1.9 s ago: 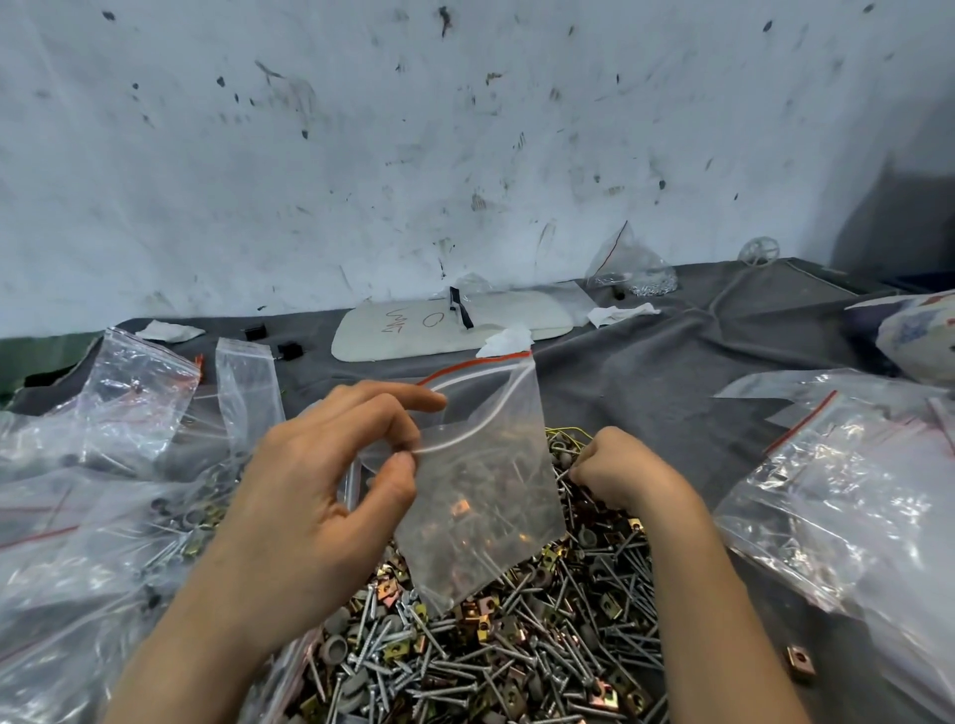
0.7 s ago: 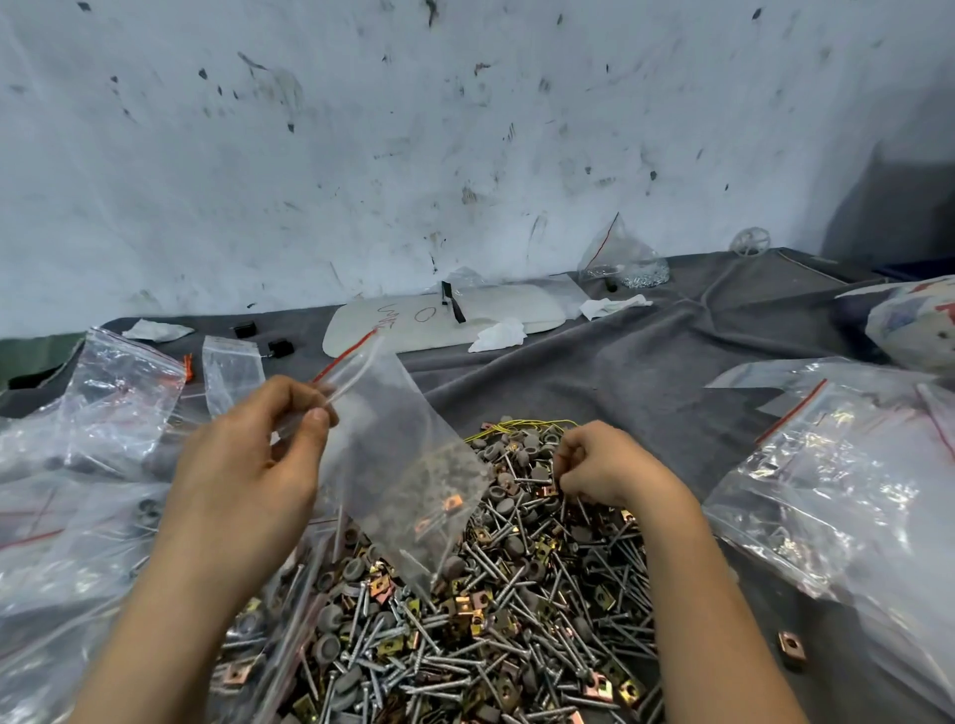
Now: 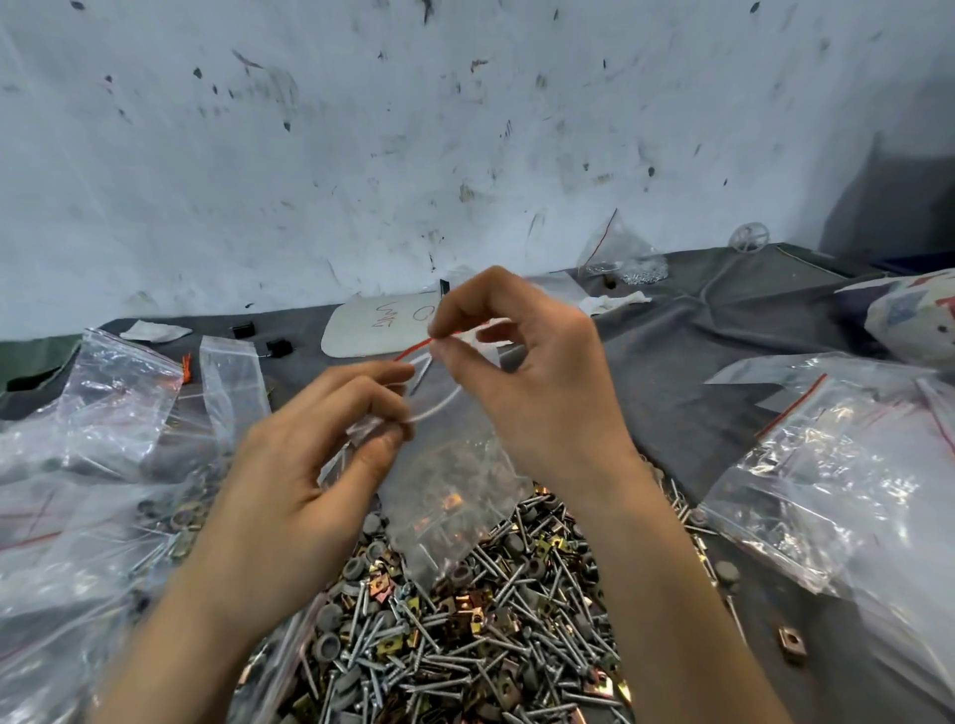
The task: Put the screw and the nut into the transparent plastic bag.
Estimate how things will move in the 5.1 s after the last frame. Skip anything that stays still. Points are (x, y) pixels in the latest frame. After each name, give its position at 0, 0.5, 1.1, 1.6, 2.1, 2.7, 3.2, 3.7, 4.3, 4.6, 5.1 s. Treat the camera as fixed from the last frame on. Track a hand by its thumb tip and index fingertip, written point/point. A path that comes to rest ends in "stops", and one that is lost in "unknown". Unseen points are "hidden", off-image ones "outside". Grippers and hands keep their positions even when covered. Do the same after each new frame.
clear zip bag with red strip: (452, 466) (419, 443) (427, 445) (456, 454) (438, 444) (449, 447) (452, 450) (422, 442) (424, 444) stops
left hand: (395, 427)/(413, 429) (367, 415)/(384, 416) (371, 415)/(391, 415) (417, 437)/(433, 448) (384, 421)/(405, 431) (406, 428)/(426, 444) (409, 429)/(429, 446) (368, 412)/(391, 414) (374, 415)/(395, 427) (395, 421)/(417, 435) (385, 419)/(404, 430)
right hand: (430, 346)/(431, 335) (565, 429)/(550, 428) (543, 441)/(552, 449) (466, 346)/(454, 332) (539, 451)/(519, 447) (519, 370)/(520, 358) (500, 302)/(492, 283) (493, 469)/(498, 477) (504, 314)/(474, 313) (472, 316)/(426, 344) (506, 479)/(493, 482)

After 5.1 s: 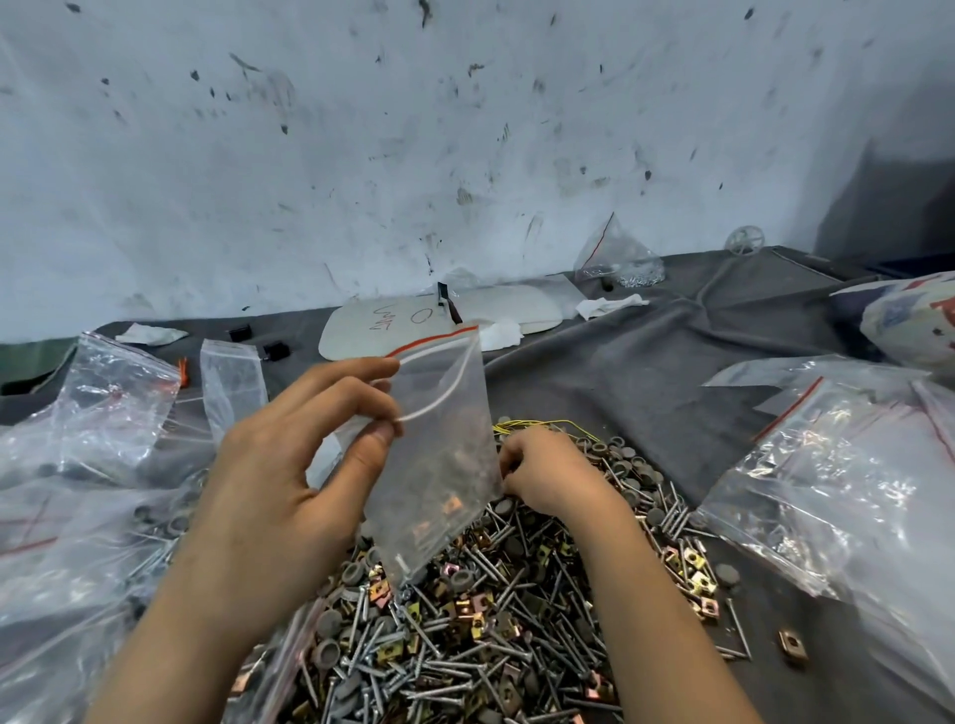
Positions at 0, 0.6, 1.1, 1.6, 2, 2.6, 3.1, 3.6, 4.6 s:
clear zip bag with red strip: (430, 452) (430, 459) (446, 464) (434, 459) (435, 458) (434, 461) (434, 460) (446, 470) (442, 464)
left hand: (386, 424)/(405, 435) (390, 426)/(412, 440) (414, 435)/(431, 450) (403, 431)/(422, 445) (401, 428)/(420, 443) (400, 430)/(418, 446) (400, 431)/(417, 446) (419, 437)/(438, 454) (411, 435)/(428, 453)
right hand: (506, 482)/(493, 486) (508, 371)/(521, 360) (459, 349)/(462, 338) (526, 358)/(514, 358) (550, 481)/(531, 466) (546, 471)/(540, 462) (548, 472)/(534, 461) (466, 351)/(466, 341) (552, 467)/(557, 460)

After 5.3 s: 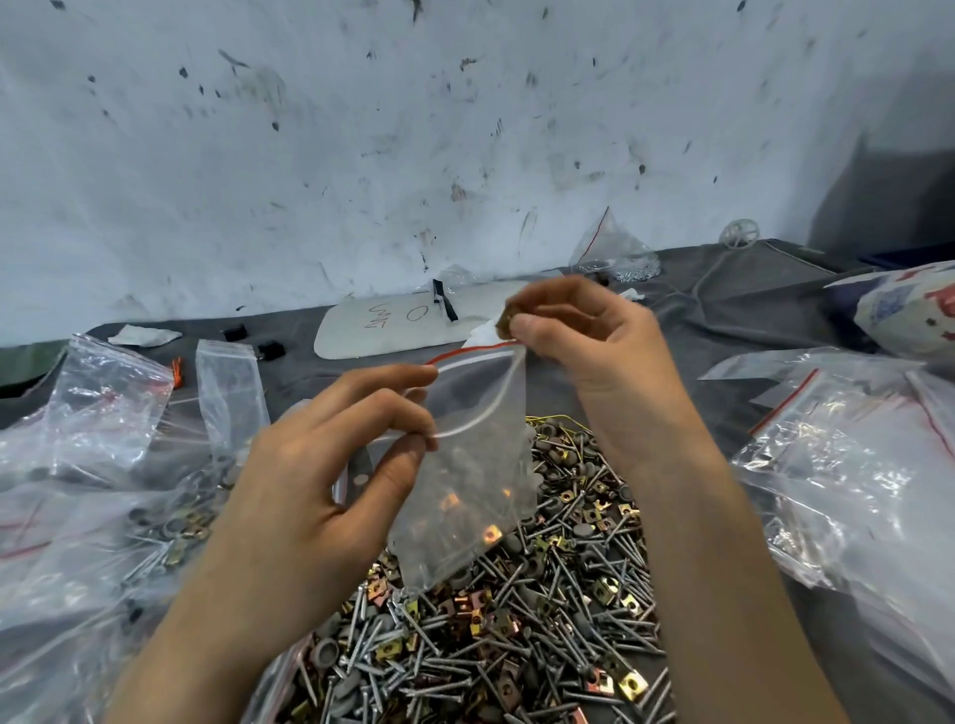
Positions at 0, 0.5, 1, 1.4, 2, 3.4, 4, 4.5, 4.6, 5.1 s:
clear zip bag with red strip: (461, 466) (458, 465) (517, 531) (597, 723) (585, 695) (576, 695) (582, 719) (592, 698) (594, 698) (585, 706)
square brass nut: hidden hidden hidden hidden hidden (634, 529) (568, 596) (575, 585) (576, 583) (582, 573)
left hand: (423, 436)/(442, 450) (420, 427)/(435, 435) (442, 518)/(467, 497) (494, 618)/(516, 625) (508, 646)/(533, 626) (496, 645)/(522, 625) (553, 675)/(564, 635) (547, 674)/(559, 639) (547, 676)/(559, 635) (560, 664)/(555, 616)
right hand: (503, 328)/(509, 312) (595, 384)/(586, 378) (595, 507)/(576, 478) (595, 503)/(586, 493) (642, 480)/(621, 475) (606, 532)/(597, 526) (583, 595)/(579, 596) (611, 548)/(596, 515) (611, 545)/(594, 517) (587, 572)/(568, 540)

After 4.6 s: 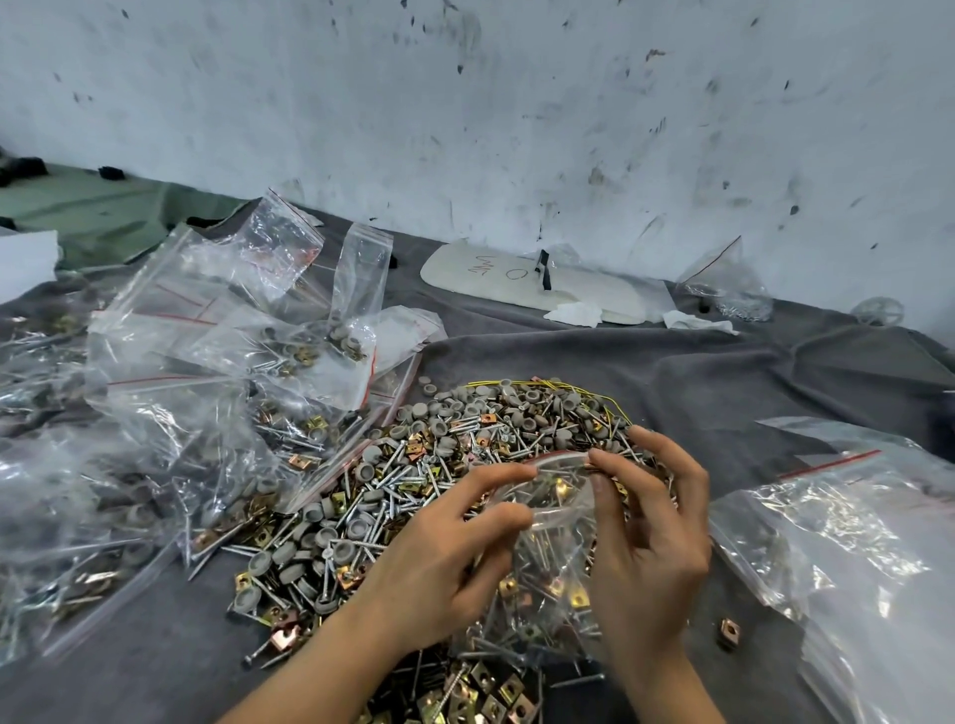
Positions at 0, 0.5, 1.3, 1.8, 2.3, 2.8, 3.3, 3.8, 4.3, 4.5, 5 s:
clear zip bag with red strip: (546, 564) (538, 565) (526, 568) (525, 570) (525, 571) (526, 568) (523, 573) (522, 575) stops
square brass nut: (566, 482) (573, 480) (526, 496) (524, 497) (524, 500) (520, 500) (526, 508) (527, 503) (524, 499) (525, 498) (530, 483)
left hand: (517, 540)/(538, 517) (531, 532)/(541, 500) (518, 507)/(526, 474) (513, 499)/(523, 472) (507, 498)/(517, 477) (505, 493)/(524, 467) (505, 509)/(522, 484) (531, 512)/(528, 477) (523, 503)/(516, 484) (527, 502)/(514, 481) (526, 489)/(516, 473)
right hand: (605, 472)/(600, 446) (577, 479)/(573, 454) (531, 500)/(530, 470) (531, 489)/(524, 476) (535, 494)/(524, 481) (519, 518)/(520, 495) (532, 523)/(524, 508) (531, 509)/(525, 489) (532, 506)/(518, 490) (532, 501)/(520, 485) (544, 491)/(548, 476)

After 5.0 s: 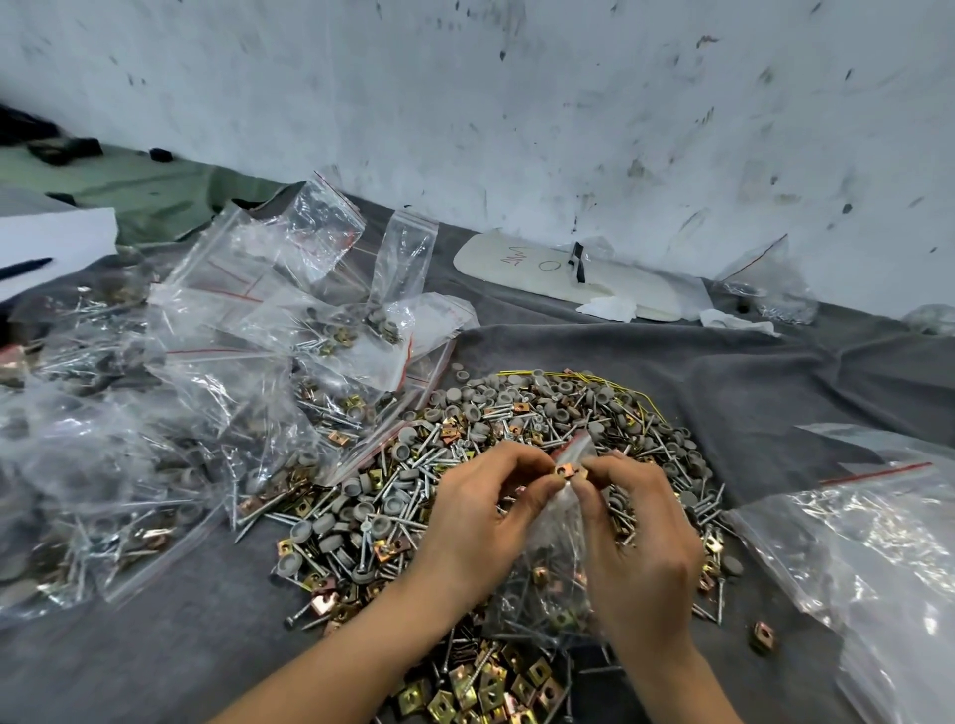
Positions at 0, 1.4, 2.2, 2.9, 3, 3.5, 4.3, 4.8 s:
clear zip bag with red strip: (549, 560) (557, 559) (565, 555) (556, 520) (543, 513) (520, 506) (544, 512) (556, 524)
square brass nut: (567, 470) (560, 485) (594, 482) hidden hidden hidden hidden hidden
left hand: (564, 476)/(552, 460) (562, 491)/(564, 459) (557, 492)/(557, 470) (504, 439)/(512, 438) (491, 425)/(499, 420) (464, 409)/(464, 407) (500, 441)/(507, 431) (504, 452)/(515, 451)
right hand: (582, 479)/(586, 465) (567, 488)/(563, 470) (600, 473)/(587, 470) (712, 355)/(700, 343) (717, 374)/(709, 368) (619, 475)/(610, 467) (652, 462)/(652, 437) (645, 387)/(638, 345)

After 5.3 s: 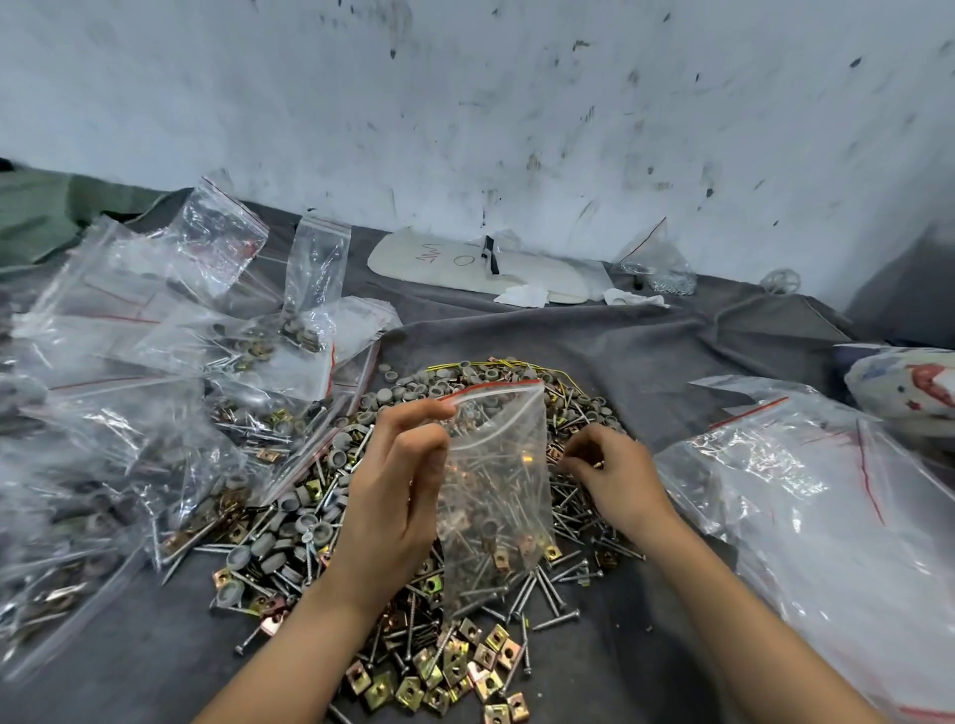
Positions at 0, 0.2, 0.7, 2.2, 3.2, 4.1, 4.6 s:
right hand: (562, 460)/(564, 452) (554, 368)/(567, 356) (549, 470)/(542, 459) (550, 473)/(538, 464) (642, 496)/(645, 495) (622, 347)/(606, 333) (612, 441)/(603, 437)

